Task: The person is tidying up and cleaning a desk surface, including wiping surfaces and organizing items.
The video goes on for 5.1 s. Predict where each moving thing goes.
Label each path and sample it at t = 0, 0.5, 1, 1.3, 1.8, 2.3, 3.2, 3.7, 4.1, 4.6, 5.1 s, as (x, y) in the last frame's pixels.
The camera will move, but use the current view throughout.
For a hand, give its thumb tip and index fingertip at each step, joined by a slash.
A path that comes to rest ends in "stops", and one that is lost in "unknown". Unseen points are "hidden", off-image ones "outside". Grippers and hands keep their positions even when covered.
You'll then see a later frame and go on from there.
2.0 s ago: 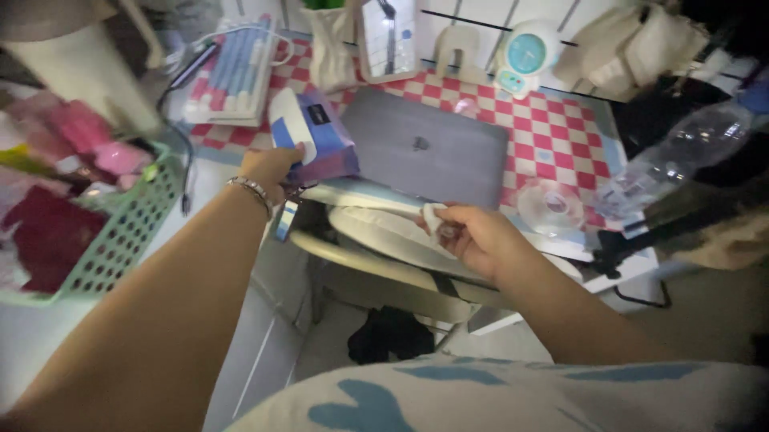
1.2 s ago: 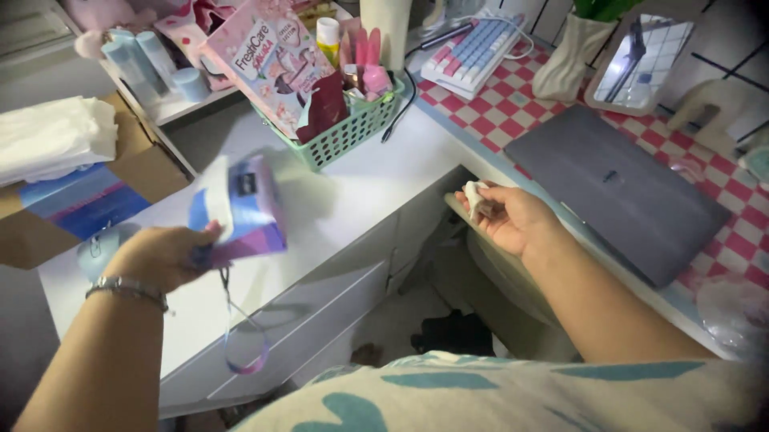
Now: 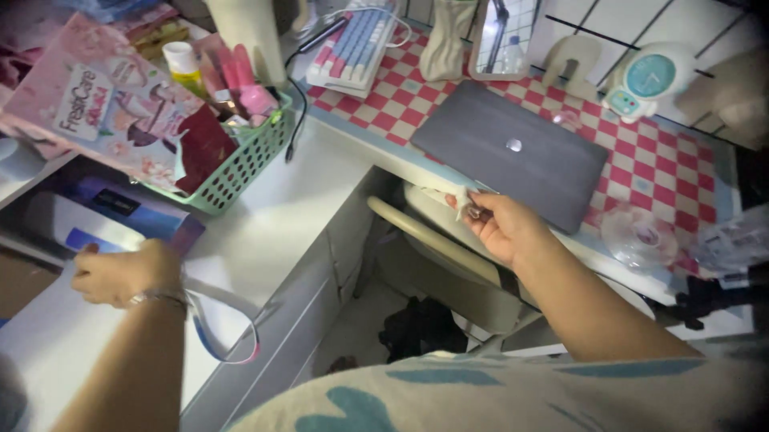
white cleaning wipe: (465, 204) (560, 213) (599, 221) hidden hidden hidden hidden hidden hidden hidden hidden
gray Apple laptop: (512, 150) (512, 150) (512, 150) (503, 138) (502, 139) (476, 153) (145, 384) outside outside outside outside
left hand: (148, 256)/(106, 257) (406, 176)/(390, 185) (442, 113)/(425, 107) (445, 111)/(426, 109) (456, 93)/(438, 108) (416, 119)/(402, 139) outside outside outside outside outside
right hand: (475, 193)/(466, 195) (578, 203)/(567, 203) (602, 213)/(586, 196) (568, 192)/(571, 202) (556, 189)/(565, 210) (546, 192)/(554, 216) (260, 284)/(297, 289) (119, 383)/(181, 384) (108, 394)/(160, 392) (100, 423)/(166, 397) (108, 399)/(176, 371)

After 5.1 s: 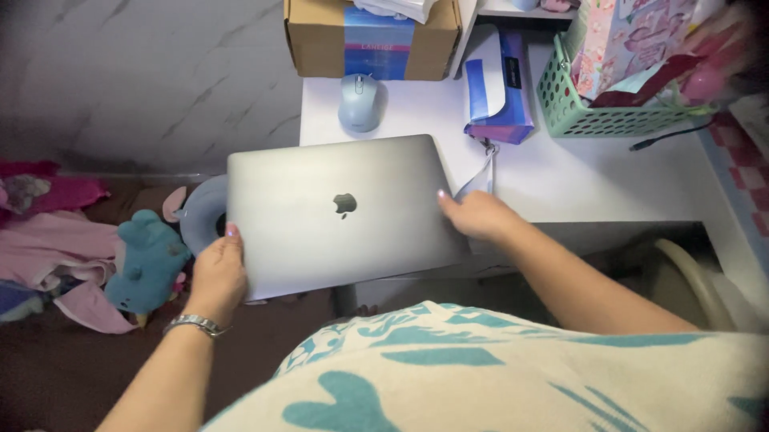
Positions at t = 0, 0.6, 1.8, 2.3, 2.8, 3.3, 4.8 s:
white cleaning wipe: hidden hidden (314, 252) (482, 202) (312, 229) (412, 157) (262, 201)
gray Apple laptop: (345, 210) (365, 196) (378, 203) (370, 200) (371, 197) (366, 201) (373, 200)
left hand: (234, 227)/(254, 247) (255, 209)/(272, 229) (275, 233)/(297, 239) (264, 226)/(290, 236) (263, 217)/(288, 227) (259, 217)/(282, 242) (265, 212)/(288, 243)
right hand: (437, 199)/(467, 222) (517, 164)/(521, 174) (327, 264)/(318, 255) (479, 209)/(478, 205) (329, 245)/(312, 234) (412, 162)/(409, 157) (265, 205)/(260, 196)

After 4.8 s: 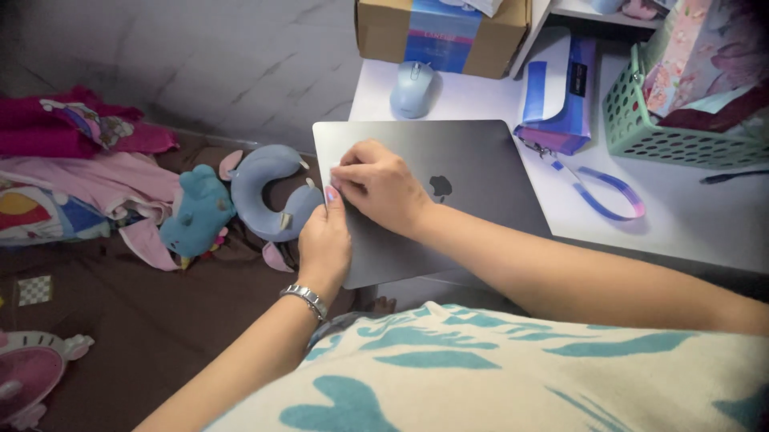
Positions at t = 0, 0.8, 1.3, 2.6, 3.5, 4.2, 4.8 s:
white cleaning wipe: (335, 180) (401, 204) (552, 193) hidden (582, 239) (609, 252) (635, 265)
gray Apple laptop: (437, 193) (419, 188) (411, 193) (411, 187) (393, 148) (399, 154) (396, 134)
light blue computer mouse: (413, 90) (413, 90) (413, 90) (461, 78) (551, 212) (544, 205) (558, 182)
left hand: (335, 191)/(348, 225) (337, 194)/(341, 201) (333, 182)/(336, 193) (301, 143)/(305, 162) (296, 116)/(301, 136) (310, 144)/(296, 161) (337, 148)/(314, 133)
right hand: (338, 184)/(334, 175) (407, 225)/(402, 214) (562, 194)/(560, 185) (458, 88)/(470, 105) (538, 229)/(564, 222) (528, 229)/(564, 220) (679, 239)/(646, 230)

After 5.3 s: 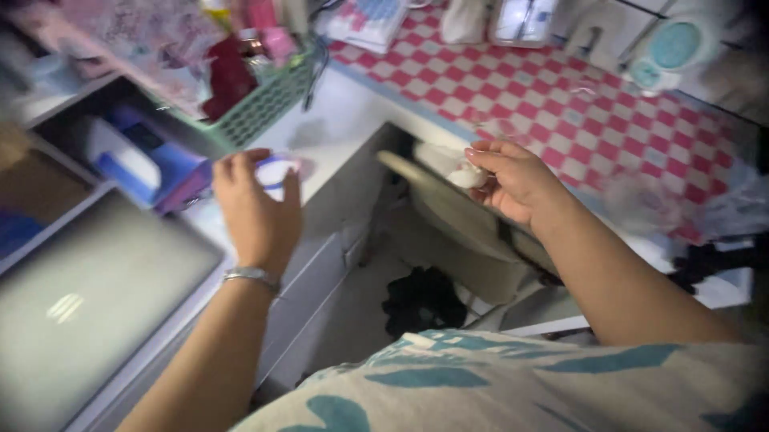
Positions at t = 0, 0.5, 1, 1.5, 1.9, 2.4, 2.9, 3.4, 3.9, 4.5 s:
white cleaning wipe: (469, 174) hidden hidden hidden (497, 110) (474, 92) (484, 81) (487, 65) (451, 39) (419, 32)
clear tape roll in plastic wrap: (643, 206) (643, 206) (659, 179) (560, 93) (382, 96) (325, 111) stops
blue, pink and white keyboard: (370, 19) (370, 19) (370, 19) (370, 19) (370, 19) (370, 19) (370, 19) (370, 19) (370, 19) outside
left hand: (288, 172)/(264, 155) (595, 179)/(576, 162) (622, 140)/(605, 130) (564, 82)/(548, 100) (373, 87)/(359, 100) (332, 113)/(291, 85) (473, 83)/(475, 51) (495, 81)/(496, 49) (393, 20)/(380, 12) (360, 10)/(364, 16)
right hand: (473, 153)/(473, 148) (658, 189)/(666, 180) (643, 199)/(687, 192) (552, 117)/(580, 99) (464, 86)/(477, 77) (476, 78)/(475, 73) (514, 91)/(519, 81) (497, 108)/(505, 70) (456, 71)/(458, 44) (421, 48)/(411, 33)

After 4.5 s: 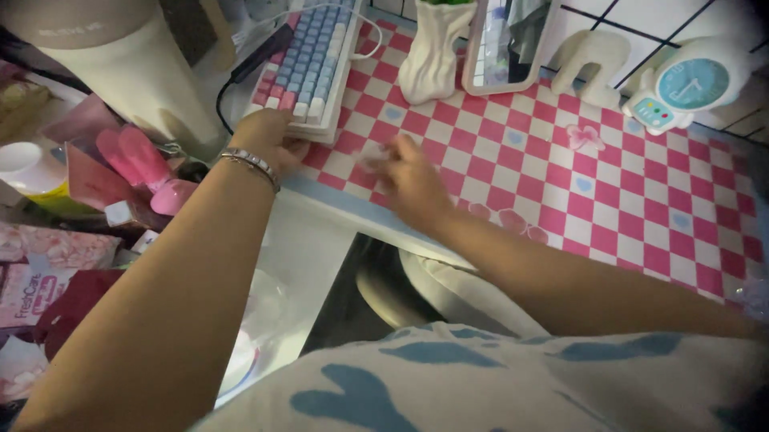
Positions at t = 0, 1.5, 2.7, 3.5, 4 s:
white cleaning wipe: (374, 157) (447, 158) (660, 221) (505, 234) (669, 293)
blue, pink and white keyboard: (308, 65) (311, 82) stops
left hand: (286, 110)/(294, 113) (344, 151)/(345, 157) (451, 211)/(442, 204) (440, 229)/(430, 221) (493, 223)/(480, 212)
right hand: (381, 178)/(363, 161) (414, 215)/(421, 177) (629, 265)/(628, 243) (500, 265)/(492, 232) (661, 335)/(646, 304)

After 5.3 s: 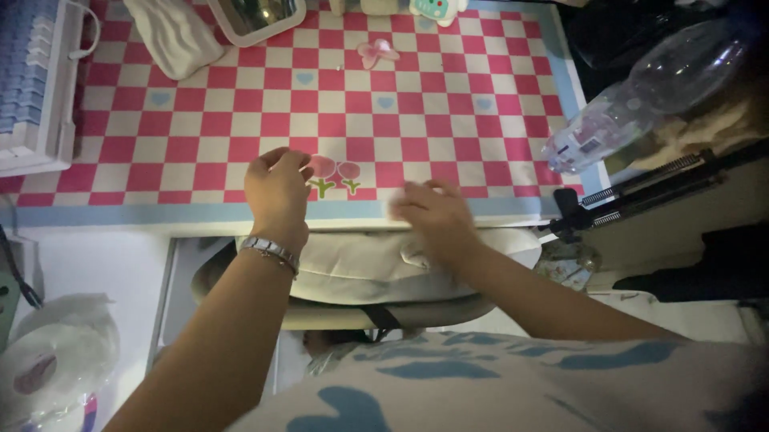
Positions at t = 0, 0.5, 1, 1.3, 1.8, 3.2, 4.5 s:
white cleaning wipe: (398, 206) (368, 210) (410, 203) (511, 194) hidden (274, 208) (173, 245)
clear plastic bottle with blue cap: (637, 102) (637, 102) (637, 102) (637, 102) (673, 93) outside outside
left hand: (299, 155)/(289, 150) (277, 158)/(271, 154) (315, 138)/(308, 134) (471, 99)/(440, 81) (695, 142)/(685, 70) outside outside
right hand: (403, 234)/(391, 211) (375, 218)/(366, 211) (409, 232)/(408, 213) (515, 203)/(511, 201) (573, 188)/(573, 177) (283, 201)/(283, 194) (182, 255)/(178, 250)

